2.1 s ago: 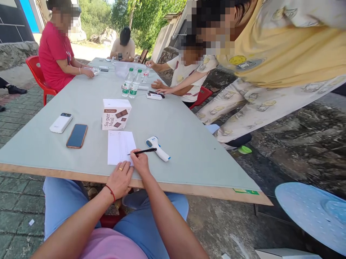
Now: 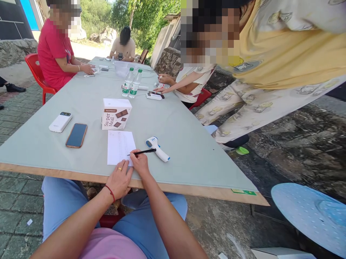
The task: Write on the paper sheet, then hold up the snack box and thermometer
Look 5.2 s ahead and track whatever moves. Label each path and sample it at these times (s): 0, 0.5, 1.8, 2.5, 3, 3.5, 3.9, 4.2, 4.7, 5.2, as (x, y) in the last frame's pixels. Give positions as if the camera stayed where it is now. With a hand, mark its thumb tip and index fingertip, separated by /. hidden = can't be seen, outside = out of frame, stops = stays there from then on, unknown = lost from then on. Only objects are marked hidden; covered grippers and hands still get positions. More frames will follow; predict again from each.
black pen: (143, 152) (143, 152) (146, 152) (145, 152) (134, 136) (119, 142) stops
Super Meal snack box: (116, 115) (116, 115) (116, 115) (116, 115) (116, 115) (115, 115) (111, 114) (108, 105) (115, 139) (116, 138)
white and blue infrared thermometer: (157, 148) (157, 148) (157, 148) (157, 148) (157, 148) (157, 148) (157, 147) (152, 146) (148, 152) (129, 161)
right hand: (132, 154)/(130, 155) (132, 154)/(131, 155) (134, 153)/(132, 154) (135, 153)/(134, 154) (129, 145)/(130, 150) (119, 155)/(125, 146) (140, 147)/(146, 142) (150, 150)/(155, 148) (142, 152)/(141, 152) (122, 162)/(124, 168)

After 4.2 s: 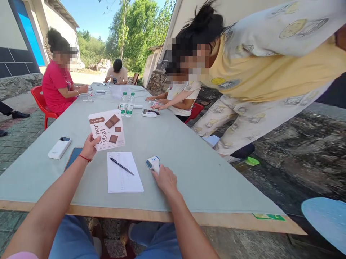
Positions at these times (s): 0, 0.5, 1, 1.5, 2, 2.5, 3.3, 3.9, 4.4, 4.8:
Super Meal snack box: (107, 130) (116, 165) (117, 164) (116, 163) (117, 163) (117, 163) (116, 162) (116, 161) (117, 163) (103, 143)
white and blue infrared thermometer: (156, 167) (151, 178) (132, 190) (126, 189) (125, 189) (126, 189) (131, 188) (142, 184) (155, 168) (155, 171)
left hand: (101, 138)/(99, 133) (107, 170)/(105, 163) (107, 170)/(106, 161) (107, 170)/(106, 161) (107, 171)/(107, 161) (108, 172)/(107, 162) (107, 172)/(107, 164) (107, 171)/(106, 162) (109, 173)/(106, 161) (100, 157)/(96, 150)
right hand: (155, 172)/(159, 169) (145, 179)/(144, 177) (125, 191)/(127, 198) (119, 188)/(120, 192) (118, 187)/(117, 191) (118, 188)/(117, 191) (122, 190)/(122, 191) (128, 187)/(124, 179) (148, 175)/(149, 171) (155, 176)/(158, 172)

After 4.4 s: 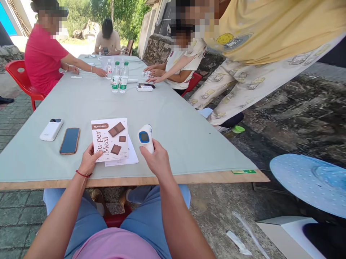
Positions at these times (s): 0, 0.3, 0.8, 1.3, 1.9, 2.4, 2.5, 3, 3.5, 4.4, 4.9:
black pen: hidden (118, 143) (115, 144) (143, 135) (141, 147) (137, 152) (137, 152) (136, 152) (137, 152) (140, 152) (142, 152)
Super Meal snack box: (110, 140) (94, 122) (111, 113) stops
white and blue infrared thermometer: (146, 140) (147, 144) (152, 149) stops
left hand: (103, 151)/(100, 140) (92, 136)/(88, 130) (106, 121)/(101, 116) (103, 121)/(97, 114) (121, 166)/(125, 163) stops
right hand: (141, 148)/(142, 144) (147, 149)/(150, 145) (122, 148)/(122, 151) (133, 144)/(135, 146) (129, 151)/(129, 151) (128, 154)/(128, 156) (128, 154)/(128, 156) (128, 155)/(129, 157) (128, 155)/(129, 156) (131, 154)/(131, 156) (132, 154)/(131, 156)

